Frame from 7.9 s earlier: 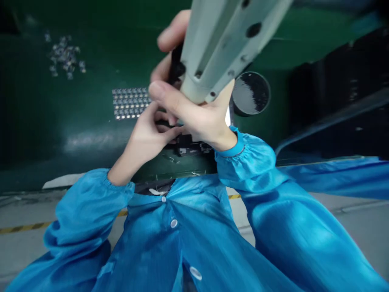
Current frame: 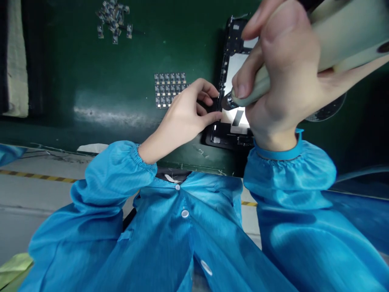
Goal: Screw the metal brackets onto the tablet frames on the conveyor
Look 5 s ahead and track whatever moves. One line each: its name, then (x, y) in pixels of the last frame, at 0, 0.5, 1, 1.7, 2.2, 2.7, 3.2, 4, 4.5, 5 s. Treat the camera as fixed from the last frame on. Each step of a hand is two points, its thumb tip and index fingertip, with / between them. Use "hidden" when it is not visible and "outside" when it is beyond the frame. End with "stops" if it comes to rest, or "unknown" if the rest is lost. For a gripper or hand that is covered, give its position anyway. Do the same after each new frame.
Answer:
pale green electric screwdriver: hidden hidden hidden outside outside hidden (344, 55) (333, 53) hidden hidden
black tablet frame with silver panels: (243, 81) (243, 81) (243, 81) (243, 81) (243, 81) (243, 81) (243, 81) (243, 81) (265, 78) hidden
left hand: (217, 116)/(214, 100) (222, 114)/(216, 102) (216, 114)/(211, 103) (215, 113)/(202, 99) (211, 112)/(202, 100) (218, 114)/(216, 94) (216, 105)/(225, 100) unknown

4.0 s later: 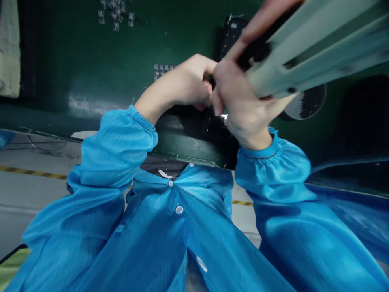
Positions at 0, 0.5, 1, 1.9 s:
pale green electric screwdriver: (310, 50) hidden outside outside
black tablet frame with silver panels: (237, 77) (256, 73) hidden hidden
black tablet frame with silver panels: outside outside outside (276, 76)
right hand: (203, 71)/(206, 54) outside outside outside

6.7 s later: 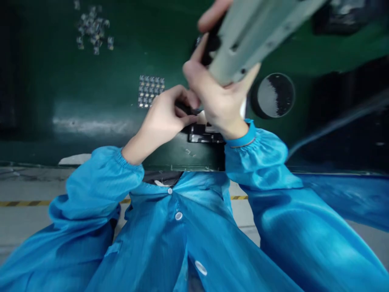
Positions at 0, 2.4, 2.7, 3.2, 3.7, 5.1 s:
pale green electric screwdriver: (252, 34) (248, 89) (243, 90) (243, 89) hidden outside
black tablet frame with silver panels: (216, 97) (216, 97) (216, 97) (216, 97) (220, 90) outside
left hand: (196, 119)/(191, 108) (196, 115)/(200, 111) (194, 113)/(200, 111) (195, 116)/(196, 111) (212, 132)/(219, 107) (161, 98)/(146, 68)
right hand: (192, 61)/(208, 16) (210, 85)/(224, 48) (203, 85)/(214, 51) (184, 90)/(203, 74) unknown

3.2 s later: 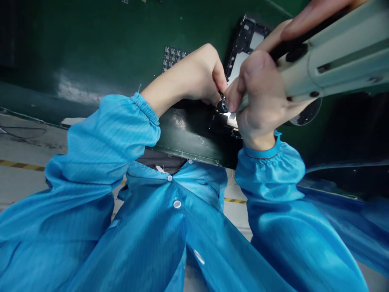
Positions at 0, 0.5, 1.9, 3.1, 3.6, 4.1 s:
pale green electric screwdriver: (328, 61) hidden outside hidden hidden hidden
black tablet frame with silver panels: (243, 75) (252, 80) outside outside hidden hidden
small metal bracket: hidden hidden hidden (193, 54) (226, 94) (221, 101)
left hand: (216, 104)/(220, 98) (228, 125)/(243, 100) (186, 73)/(176, 34) (193, 56)/(192, 54) (218, 99)/(227, 96) (215, 103)/(225, 81)

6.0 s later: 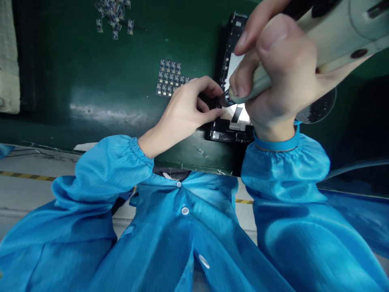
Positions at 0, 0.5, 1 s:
pale green electric screwdriver: (328, 42) outside outside
small metal bracket: (222, 105) (217, 106) (212, 107)
left hand: (221, 111)/(220, 98) (219, 109)/(214, 99) (217, 110)/(208, 97)

